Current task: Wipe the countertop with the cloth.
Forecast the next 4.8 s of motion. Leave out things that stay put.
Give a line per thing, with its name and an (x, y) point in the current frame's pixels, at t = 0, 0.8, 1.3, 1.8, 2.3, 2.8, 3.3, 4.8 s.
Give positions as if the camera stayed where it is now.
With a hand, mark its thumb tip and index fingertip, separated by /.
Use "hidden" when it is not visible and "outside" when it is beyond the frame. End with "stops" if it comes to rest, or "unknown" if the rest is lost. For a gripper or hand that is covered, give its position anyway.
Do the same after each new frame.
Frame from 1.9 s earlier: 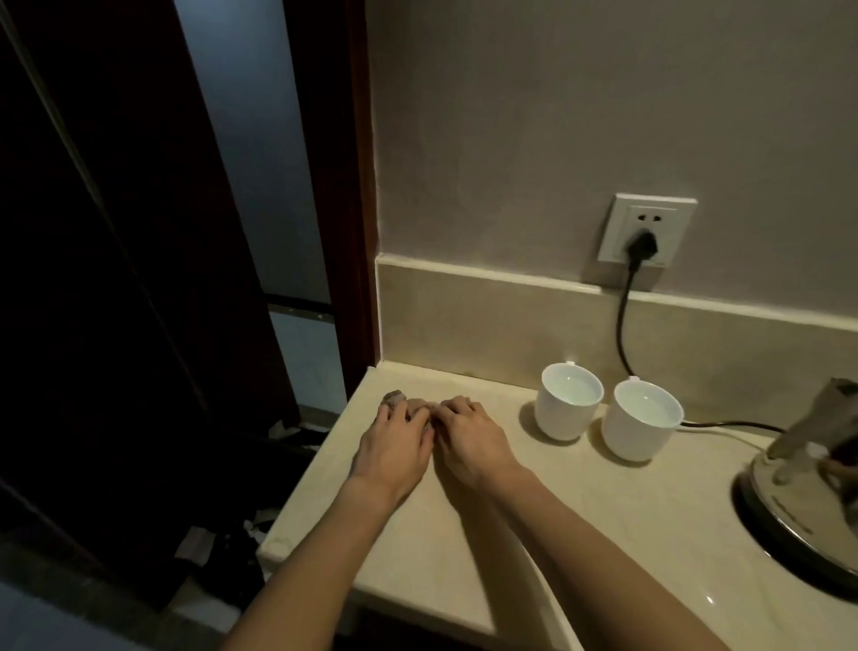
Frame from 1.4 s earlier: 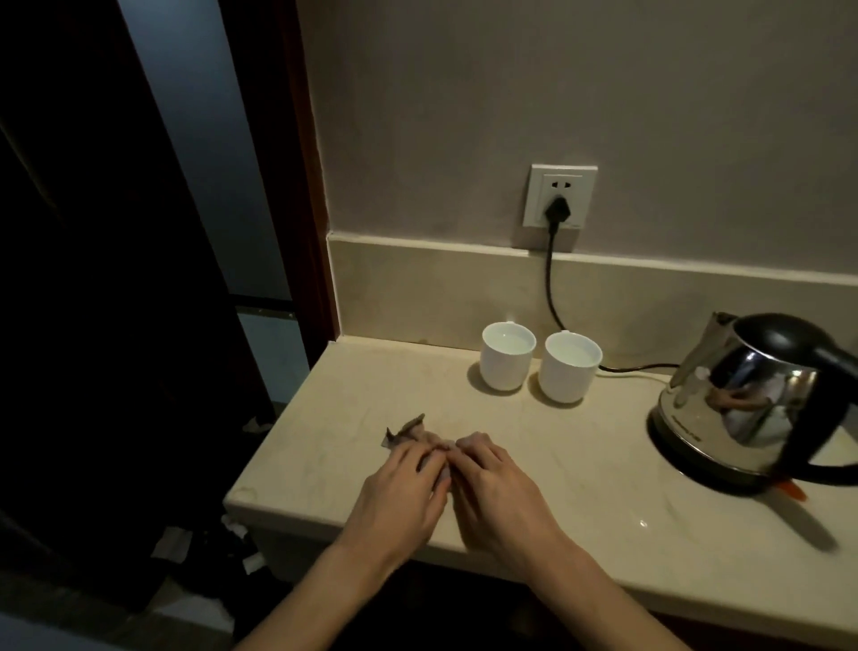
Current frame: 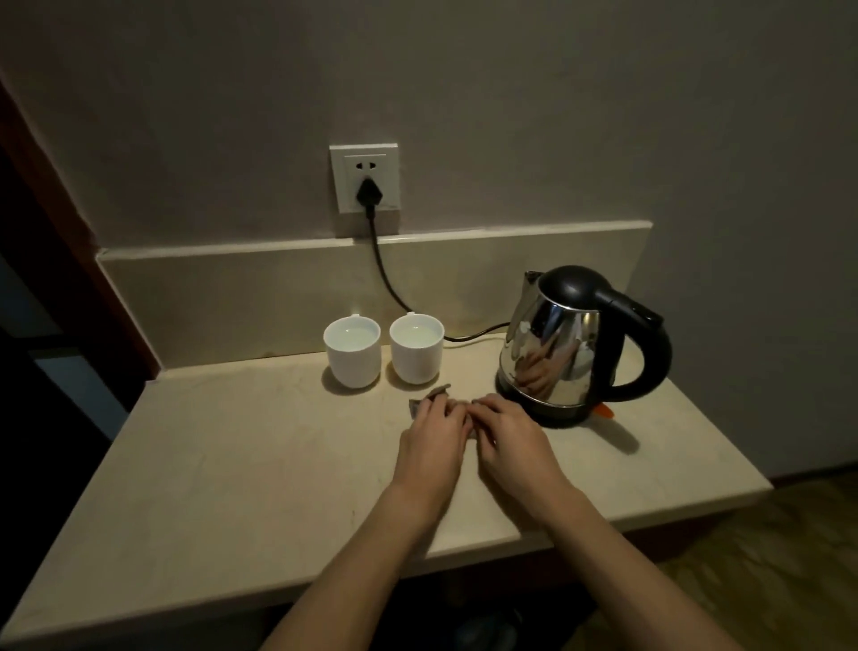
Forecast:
small grey cloth: (456, 409) (487, 447) (532, 477) (536, 461) (467, 402) (426, 425) (377, 475) (204, 454)
left hand: (467, 421)/(469, 406) (495, 459)/(491, 445) (540, 495)/(537, 478) (541, 476)/(543, 455) (469, 411)/(468, 397) (425, 434)/(425, 418) (367, 516)/(373, 488) (202, 470)/(205, 455)
right hand: (479, 428)/(465, 406) (509, 468)/(496, 441) (552, 510)/(542, 480) (549, 489)/(539, 462) (484, 422)/(474, 401) (441, 438)/(428, 415) (398, 533)/(384, 480) (217, 465)/(204, 456)

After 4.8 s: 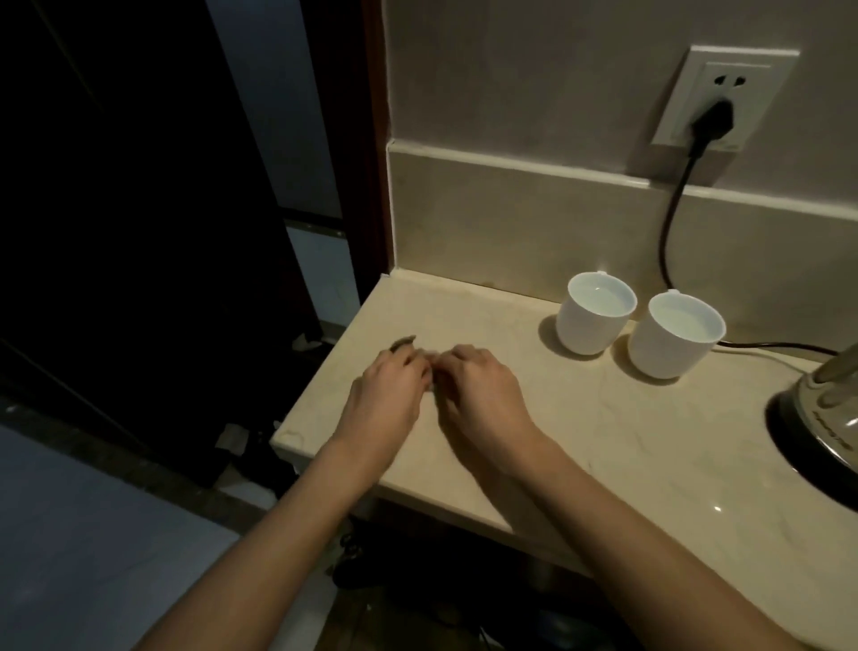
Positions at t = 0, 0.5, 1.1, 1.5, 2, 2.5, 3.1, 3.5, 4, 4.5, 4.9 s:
small grey cloth: (429, 362) (399, 389) (408, 331) (449, 357) (506, 421) (535, 404) (679, 460) (709, 424) (723, 465) (700, 504) (670, 424)
left hand: (424, 376)/(426, 363) (398, 411)/(399, 389) (404, 341)/(409, 324) (447, 366)/(454, 353) (502, 439)/(508, 423) (532, 418)/(541, 399) (679, 469)/(685, 449) (713, 431)/(717, 411) (724, 473)/(727, 449) (700, 528)/(709, 506) (673, 431)/(679, 408)
right hand: (440, 378)/(429, 364) (409, 411)/(397, 389) (412, 338)/(405, 329) (457, 374)/(448, 358) (515, 449)/(500, 423) (550, 424)/(532, 403) (700, 484)/(681, 450) (734, 442)/(721, 418) (742, 492)/(728, 455) (707, 546)/(695, 503) (691, 444)/(672, 415)

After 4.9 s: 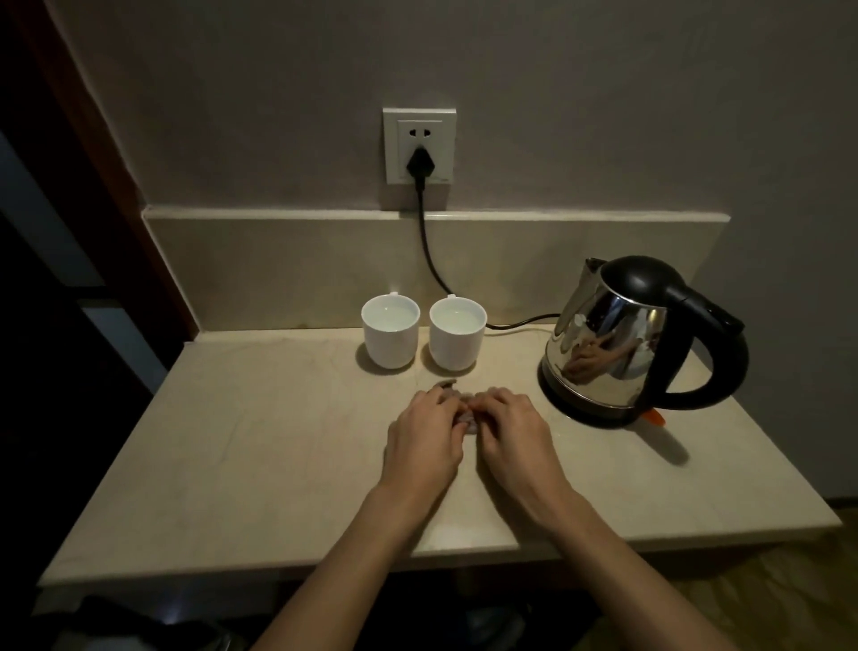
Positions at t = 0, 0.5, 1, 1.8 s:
small grey cloth: (464, 407) (388, 394) (280, 390) (234, 337)
left hand: (465, 412)/(467, 391) (386, 403)/(391, 380) (281, 399)/(284, 380) (229, 347)/(238, 330)
right hand: (482, 418)/(466, 398) (400, 408)/(390, 395) (295, 396)/(284, 388) (245, 343)/(243, 338)

